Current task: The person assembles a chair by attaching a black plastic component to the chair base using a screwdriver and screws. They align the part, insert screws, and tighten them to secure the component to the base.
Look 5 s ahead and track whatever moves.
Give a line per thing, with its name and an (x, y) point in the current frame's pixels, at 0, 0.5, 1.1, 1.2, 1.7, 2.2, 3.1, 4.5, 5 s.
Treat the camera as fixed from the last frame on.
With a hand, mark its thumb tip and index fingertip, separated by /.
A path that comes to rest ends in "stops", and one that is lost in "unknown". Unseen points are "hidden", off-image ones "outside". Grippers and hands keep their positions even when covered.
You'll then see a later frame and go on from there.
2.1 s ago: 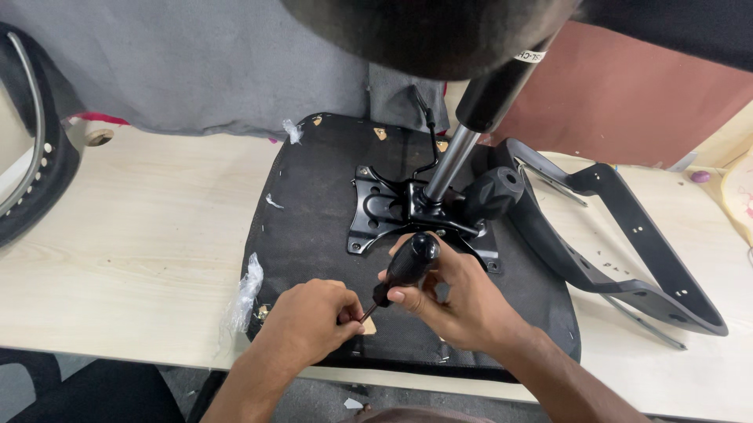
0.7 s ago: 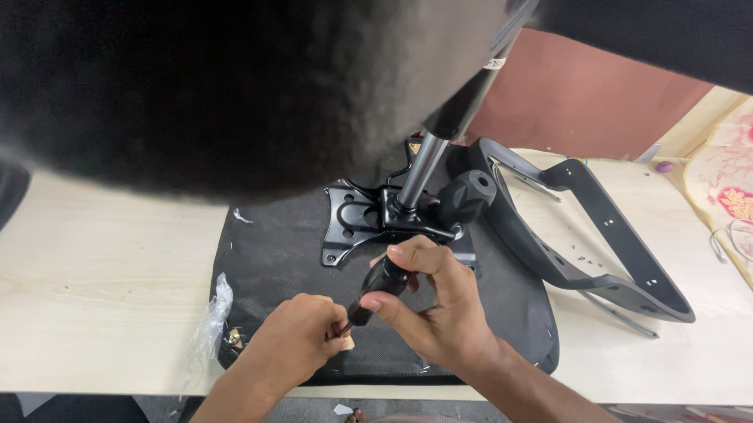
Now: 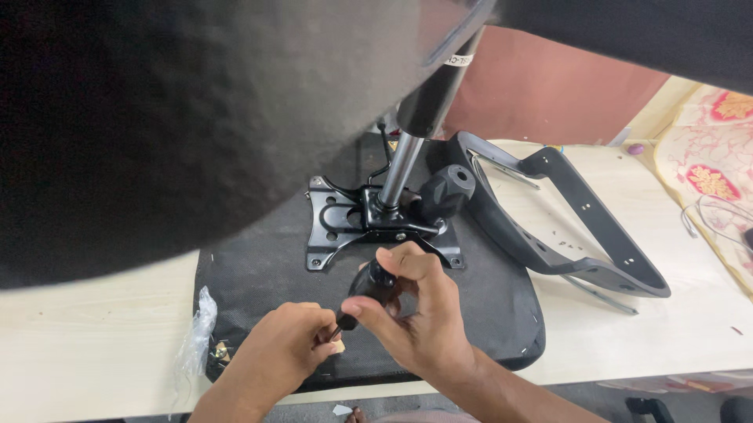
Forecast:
black-handled screwdriver: (362, 296) (355, 297) (357, 297) (359, 295) (357, 304) (351, 305) (354, 300) (572, 250) (536, 257)
left hand: (342, 349)/(328, 340) (341, 350)/(330, 341) (344, 352)/(330, 349) (342, 353)/(329, 352) (345, 352)/(335, 347) (346, 336)/(347, 292) (369, 329)/(345, 311) (448, 302)/(449, 279) (426, 289)/(420, 273)
right hand: (346, 307)/(384, 261) (342, 308)/(368, 258) (352, 310)/(367, 260) (353, 306)/(371, 256) (373, 301)/(357, 260) (373, 302)/(348, 269) (366, 311)/(348, 260) (594, 243)/(621, 201) (568, 250)/(590, 247)

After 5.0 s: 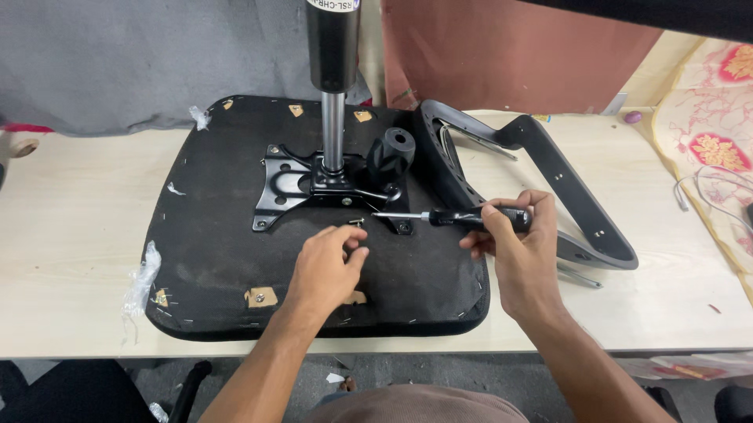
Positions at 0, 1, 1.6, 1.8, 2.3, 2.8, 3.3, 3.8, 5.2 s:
black-handled screwdriver: (461, 217) (409, 245) (387, 266) (383, 269) (371, 273) (355, 281) (356, 281) (349, 284) (348, 285)
small silver screw: (358, 223) hidden hidden (311, 223) (314, 230) (318, 239) stops
left hand: (363, 253)/(362, 239) (321, 240)/(321, 230) (319, 227)/(314, 219) (324, 224)/(318, 214) (340, 231)/(337, 234) (352, 232)/(347, 245) (348, 229)/(356, 239) (353, 232)/(356, 241) (348, 255)/(351, 265)
right hand: (490, 210)/(513, 206) (437, 246)/(436, 243) (401, 278)/(400, 292) (394, 278)/(391, 291) (374, 277)/(370, 286) (355, 281)/(343, 300) (332, 289)/(356, 288) (343, 292)/(344, 301) (342, 288)/(344, 304)

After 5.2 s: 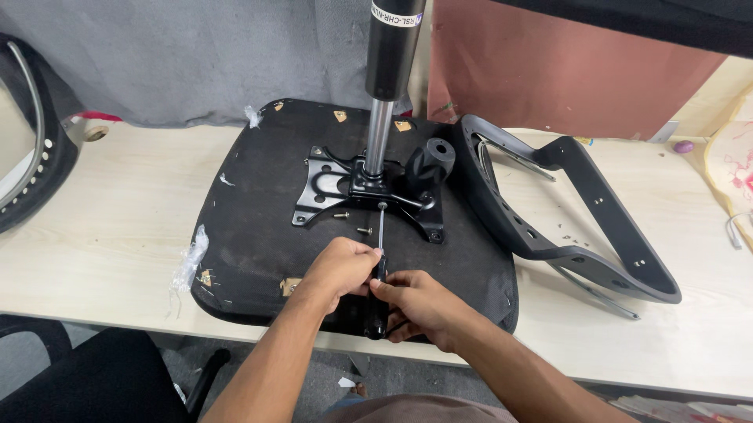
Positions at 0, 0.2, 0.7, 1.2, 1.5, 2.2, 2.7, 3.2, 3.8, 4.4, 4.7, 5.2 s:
left hand: (380, 251)/(382, 261) (390, 258)/(381, 266) (388, 259)/(379, 267) (385, 253)/(387, 261) (391, 254)/(374, 262) (381, 253)/(380, 264) (391, 255)/(377, 263) (383, 257)/(383, 268) (395, 267)/(380, 262) (380, 258)/(392, 267) (396, 261)/(389, 277) (394, 262)/(391, 268)
right hand: (372, 281)/(372, 297) (370, 282)/(373, 295) (366, 282)/(376, 297) (375, 280)/(375, 294) (374, 279)/(376, 295) (380, 283)/(371, 296) (371, 280)/(375, 296) (384, 285)/(387, 293) (373, 295)/(386, 298) (382, 289)/(381, 295) (384, 288)/(382, 296) (384, 284)/(388, 292)

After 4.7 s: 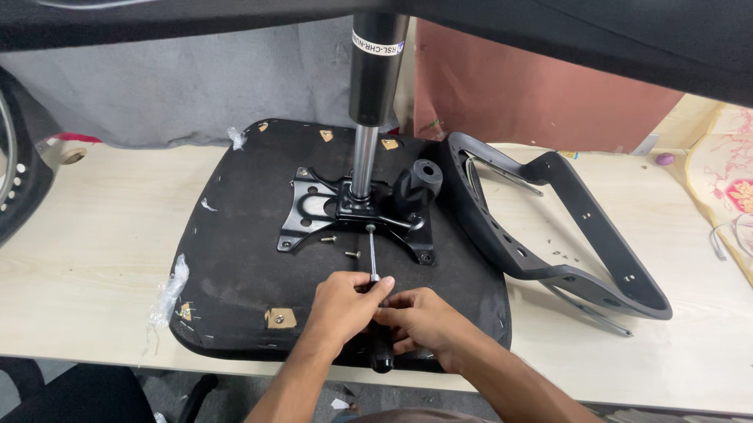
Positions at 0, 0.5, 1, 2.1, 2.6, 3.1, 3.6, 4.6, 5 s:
left hand: (388, 282)/(381, 298) (385, 283)/(383, 288) (390, 277)/(387, 293) (388, 279)/(382, 287) (383, 280)/(385, 297) (381, 285)/(368, 276) (376, 275)/(383, 279) (376, 276)/(382, 279) (387, 282)/(381, 285)
right hand: (375, 310)/(373, 318) (375, 307)/(380, 313) (376, 315)/(381, 321) (367, 317)/(370, 325) (378, 314)/(371, 328) (357, 317)/(370, 322) (379, 303)/(369, 315) (377, 309)/(368, 316) (368, 310)/(372, 315)

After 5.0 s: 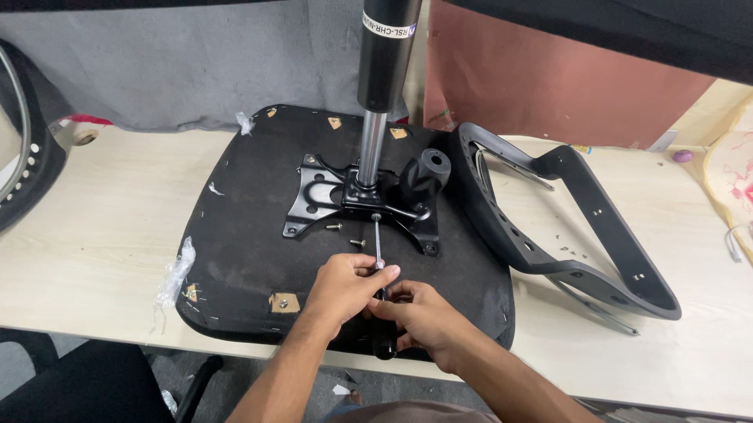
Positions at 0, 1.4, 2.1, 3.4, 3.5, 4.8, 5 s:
black-handled screwdriver: (381, 296) (399, 284) (417, 261) (357, 182) (352, 179) (317, 174) (313, 172)
small silver screw: (356, 242) (356, 242) (356, 239) (295, 226) (294, 224) (286, 231) (286, 231)
left hand: (390, 273)/(384, 277) (392, 259)/(394, 257) (363, 248)/(356, 231) (301, 228)/(296, 217) (300, 230)/(297, 219) (294, 241)/(299, 224) (294, 239)/(300, 225)
right hand: (370, 301)/(374, 306) (388, 302)/(403, 294) (418, 286)/(426, 278) (359, 191)/(377, 157) (353, 184)/(371, 148) (313, 181)/(325, 136) (302, 176)/(316, 134)

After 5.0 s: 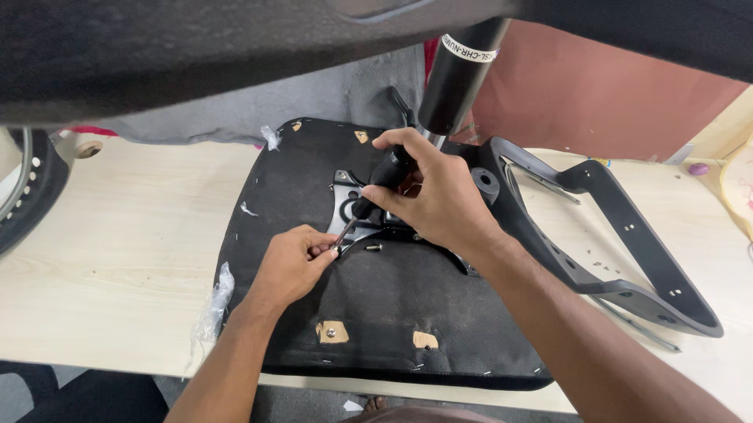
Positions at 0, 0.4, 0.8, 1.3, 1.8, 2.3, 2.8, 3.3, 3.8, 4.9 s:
black-handled screwdriver: (376, 188) (374, 186) (366, 184) (363, 182) (367, 184) (366, 186) (367, 184) (369, 184) (358, 184) (357, 185)
left hand: (335, 252)/(339, 238) (340, 253)/(337, 240) (342, 251)/(338, 240) (341, 249)/(337, 236) (341, 245)/(336, 236) (346, 250)/(337, 233) (344, 247)/(336, 237) (342, 247)/(336, 233) (344, 246)/(338, 234) (344, 224)/(340, 198)
right hand: (366, 192)/(380, 147) (361, 190)/(377, 148) (361, 184)/(364, 138) (349, 173)/(373, 157) (358, 156)/(376, 144) (354, 148)/(356, 152) (365, 155)/(361, 145) (347, 162)/(369, 158) (352, 166)/(351, 154) (343, 163)/(349, 155)

